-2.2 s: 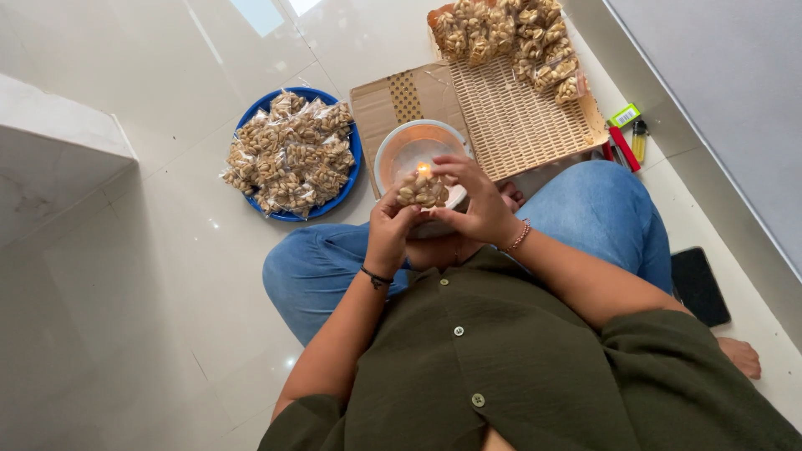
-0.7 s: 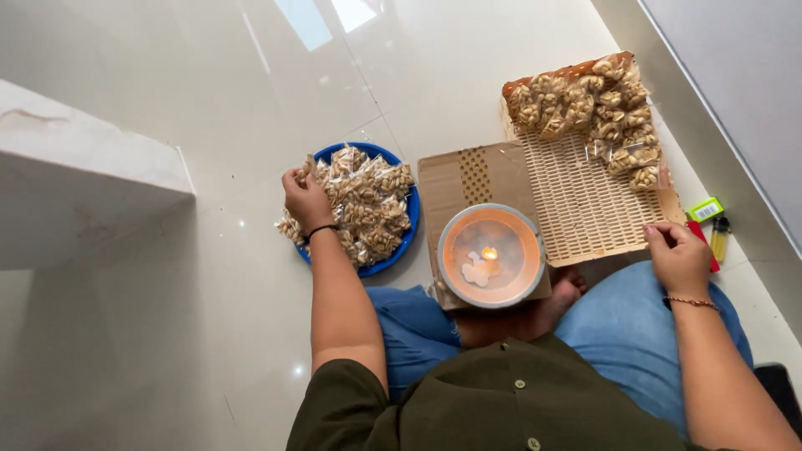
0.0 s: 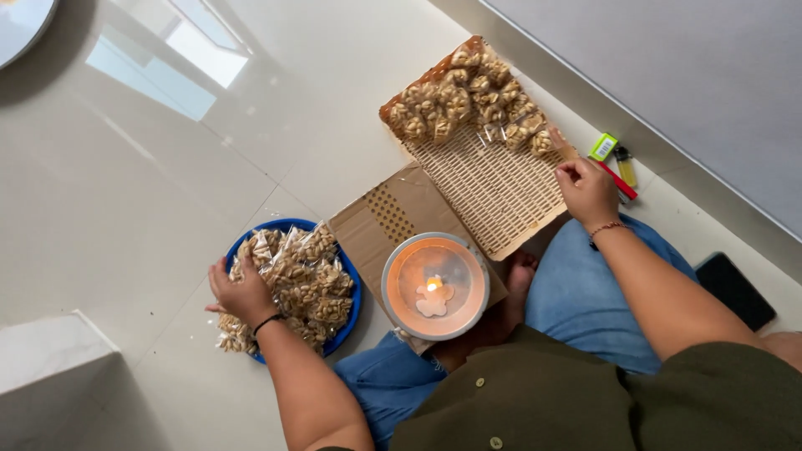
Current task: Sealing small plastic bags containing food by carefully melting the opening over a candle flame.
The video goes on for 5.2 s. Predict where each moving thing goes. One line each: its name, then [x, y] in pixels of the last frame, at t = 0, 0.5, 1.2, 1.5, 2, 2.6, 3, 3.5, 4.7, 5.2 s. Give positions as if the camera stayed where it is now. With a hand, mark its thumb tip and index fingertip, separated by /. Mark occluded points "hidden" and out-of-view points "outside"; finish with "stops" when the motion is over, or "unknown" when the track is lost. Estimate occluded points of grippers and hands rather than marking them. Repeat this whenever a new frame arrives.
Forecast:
small clear bag of nuts: hidden hidden [434, 138] [448, 198] [423, 328] [433, 361] [436, 356] [443, 367] [436, 338] [446, 322]
left hand: [249, 259]/[225, 260] [249, 276]/[228, 278] [295, 274]/[260, 274] [327, 280]/[290, 270] [419, 332]/[413, 319] [408, 368]/[416, 365] [418, 362]/[401, 335] [421, 345]/[423, 345] [415, 323]/[418, 319] [426, 309]/[426, 310]
right hand: [556, 173]/[559, 168] [499, 165]/[494, 153] [441, 138]/[444, 140] [459, 202]/[460, 200] [432, 346]/[435, 343] [439, 354]/[437, 340] [442, 346]/[444, 341] [442, 352]/[440, 348] [444, 321]/[438, 309] [443, 299]/[445, 299]

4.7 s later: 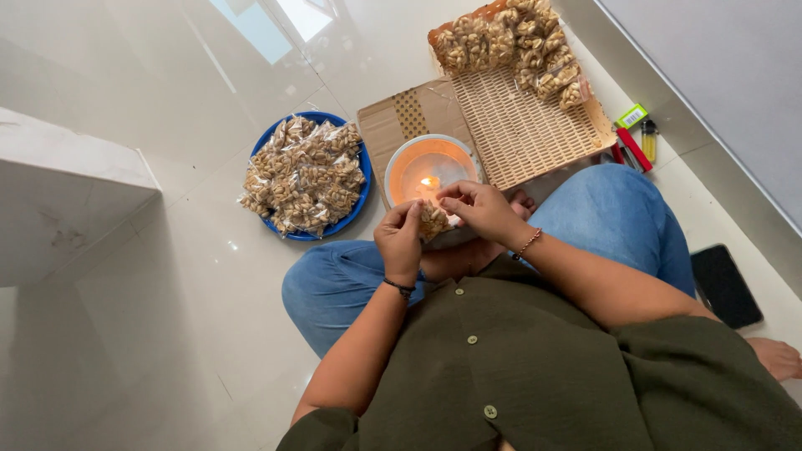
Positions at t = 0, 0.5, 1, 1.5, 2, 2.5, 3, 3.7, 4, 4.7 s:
small clear bag of nuts: [431, 220] [444, 223] [441, 214] [437, 211] [434, 208] [440, 206] [448, 207] [434, 211] [441, 209] [427, 223]
right hand: [442, 202]/[440, 196] [447, 198]/[449, 201] [445, 192]/[454, 195] [441, 192]/[454, 198] [440, 187]/[456, 193] [448, 184]/[458, 193] [458, 185]/[469, 193] [442, 189]/[456, 196] [450, 186]/[460, 194] [445, 203]/[449, 207]

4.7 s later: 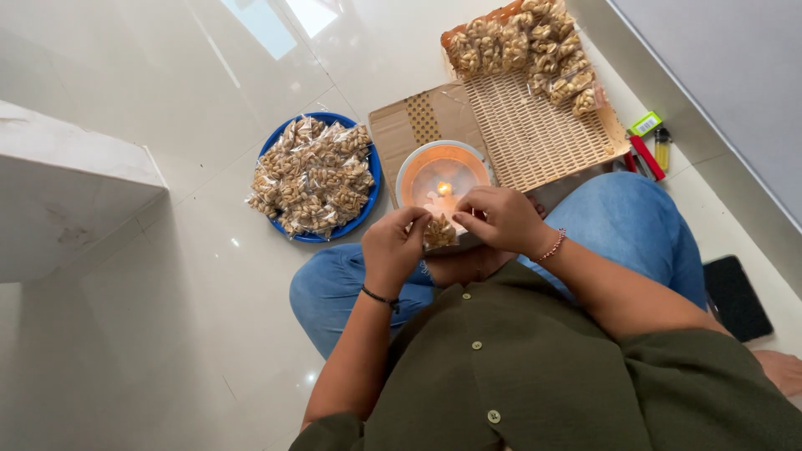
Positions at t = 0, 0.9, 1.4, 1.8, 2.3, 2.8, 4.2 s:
small clear bag of nuts: [439, 232] [471, 237] [463, 230] [462, 228] [462, 219] [464, 214] [453, 213]
left hand: [426, 213]/[428, 217] [467, 223]/[460, 216] [449, 212]/[448, 211] [446, 214]/[445, 214] [444, 206]/[446, 208] [445, 201]/[448, 207] [431, 202]/[438, 207]
right hand: [457, 212]/[461, 216] [476, 214]/[476, 216] [462, 209]/[463, 207] [461, 207]/[465, 209] [464, 196]/[469, 200] stops

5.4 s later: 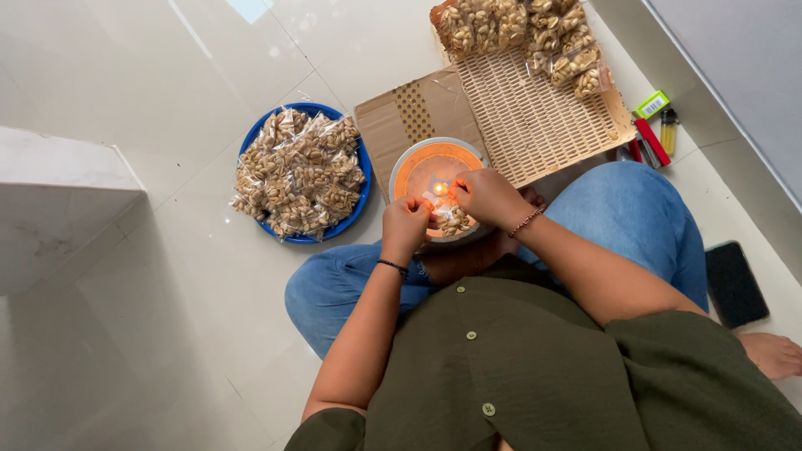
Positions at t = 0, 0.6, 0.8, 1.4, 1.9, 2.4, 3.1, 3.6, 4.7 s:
small clear bag of nuts: [450, 217] [451, 235] [450, 250] [448, 258] [459, 238] [458, 220] [449, 220] [432, 238] [450, 241]
left hand: [427, 205]/[433, 213] [430, 232]/[426, 216] [431, 236]/[432, 230] [441, 244]/[443, 246] [438, 220]/[438, 220] [442, 202]/[443, 206] [428, 207]/[431, 209] [424, 227]/[426, 227] [430, 226]/[431, 226]
right hand: [459, 190]/[468, 199] [453, 216]/[454, 216] [452, 231]/[453, 231] [453, 252]/[448, 239] [455, 216]/[462, 216] [462, 196]/[466, 202] [450, 198]/[454, 202] [437, 240]/[430, 214] [442, 223]/[441, 219]

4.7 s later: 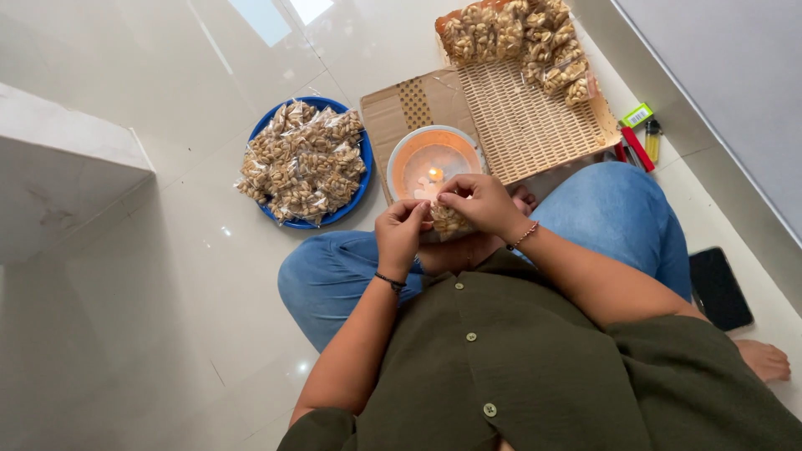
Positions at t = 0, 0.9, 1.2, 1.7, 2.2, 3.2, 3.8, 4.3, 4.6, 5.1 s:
small clear bag of nuts: [445, 217] [452, 200] [447, 202] [435, 205] [419, 204] [423, 214] [437, 218] [442, 200] stops
left hand: [427, 202]/[428, 203] [433, 183]/[435, 189] [427, 186]/[431, 193] [417, 195]/[418, 191] [407, 197]/[410, 198] [419, 214]/[420, 193] [426, 197]/[426, 199] [428, 188]/[433, 194] [424, 188]/[432, 195] [419, 191]/[428, 197]
right hand: [439, 197]/[438, 193] [457, 174]/[463, 180] [452, 175]/[457, 184] [436, 185]/[441, 186] [426, 212]/[423, 182] [431, 205]/[428, 185] [443, 192]/[446, 194] [455, 178]/[462, 185] stops

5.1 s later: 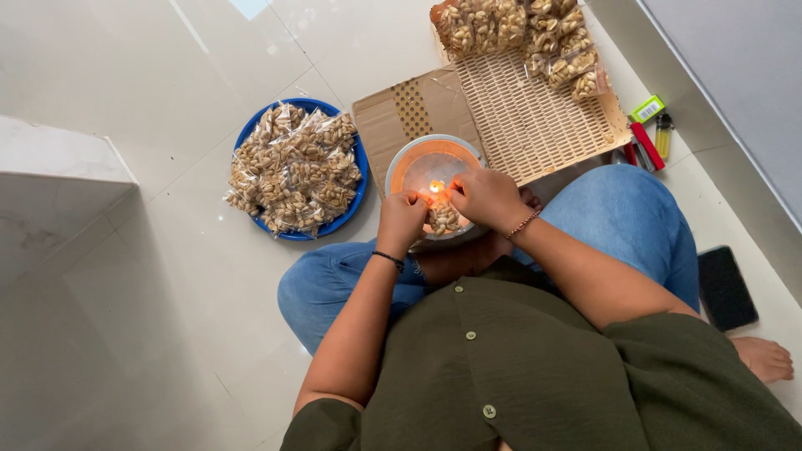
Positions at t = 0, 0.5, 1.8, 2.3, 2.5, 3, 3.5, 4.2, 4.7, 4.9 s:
small clear bag of nuts: [442, 215] [434, 236] [432, 245] [420, 238] [422, 235] [430, 227] [425, 227] [306, 207] [257, 181] [259, 176]
left hand: [418, 203]/[428, 208] [416, 213]/[420, 216] [418, 232]/[416, 221] [416, 233]/[411, 213] [420, 233]/[407, 208] [426, 234]/[416, 220] [427, 233]/[415, 210] [327, 195]/[322, 186] [274, 180]/[262, 182] [283, 177]/[251, 172]
right hand: [455, 193]/[464, 200] [446, 210]/[454, 213] [441, 243]/[442, 220] [438, 241]/[441, 218] [436, 246]/[435, 228] [438, 238]/[437, 224] [433, 253]/[432, 236] [513, 167]/[521, 136] [596, 102]/[595, 98] [609, 93]/[609, 88]

